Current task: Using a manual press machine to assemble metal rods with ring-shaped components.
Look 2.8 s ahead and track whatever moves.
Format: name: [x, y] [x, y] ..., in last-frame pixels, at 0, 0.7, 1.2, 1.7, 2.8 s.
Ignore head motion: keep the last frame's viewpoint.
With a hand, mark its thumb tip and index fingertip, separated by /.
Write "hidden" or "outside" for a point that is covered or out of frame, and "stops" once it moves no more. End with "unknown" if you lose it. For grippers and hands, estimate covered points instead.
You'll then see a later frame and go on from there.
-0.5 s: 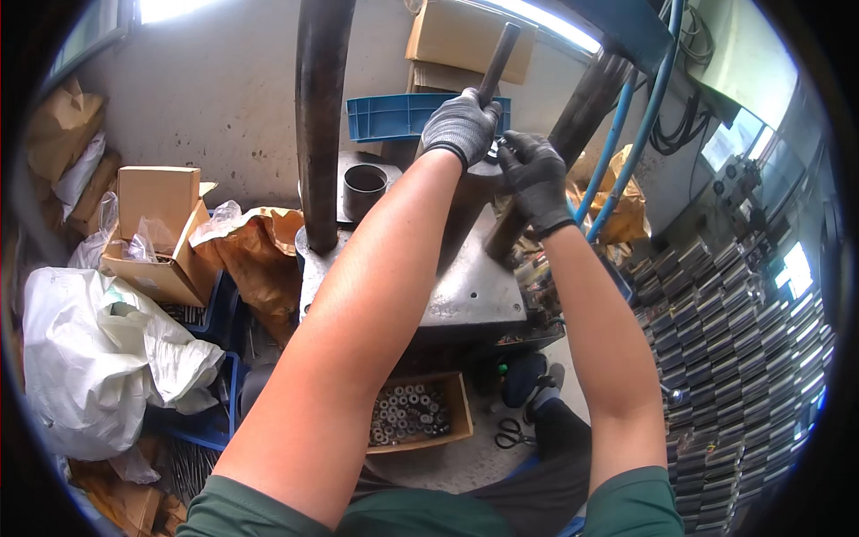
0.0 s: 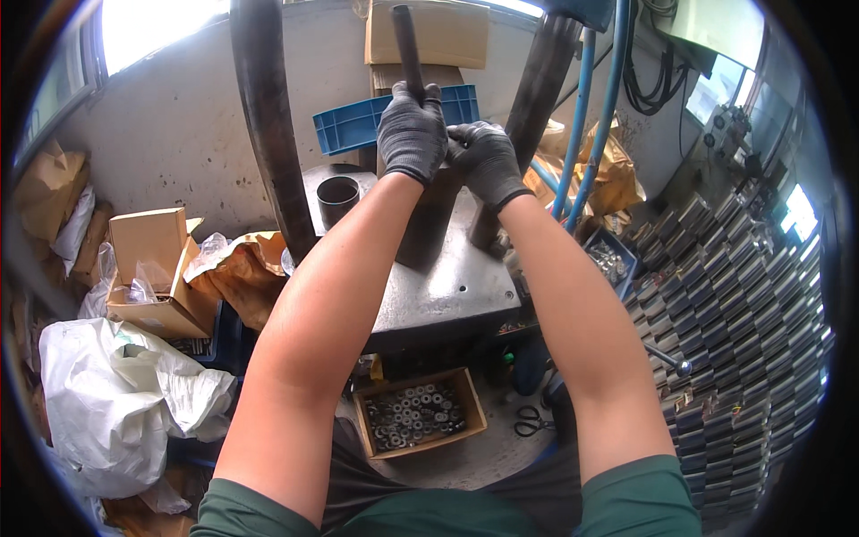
dark metal rod: [413, 78] [384, 75] [444, 57] [439, 53] [449, 55]
press lever with ball knob: [658, 352] [658, 352] [658, 352] [628, 334] [610, 349]
left hand: [434, 85]/[422, 93] [419, 75]/[420, 89] [461, 73]/[446, 79] [463, 72]/[448, 78] [468, 69]/[448, 75]
right hand: [442, 139]/[447, 130] [444, 138]/[451, 119] [489, 231]/[498, 224] [641, 357]/[643, 343] [626, 412]/[619, 398]

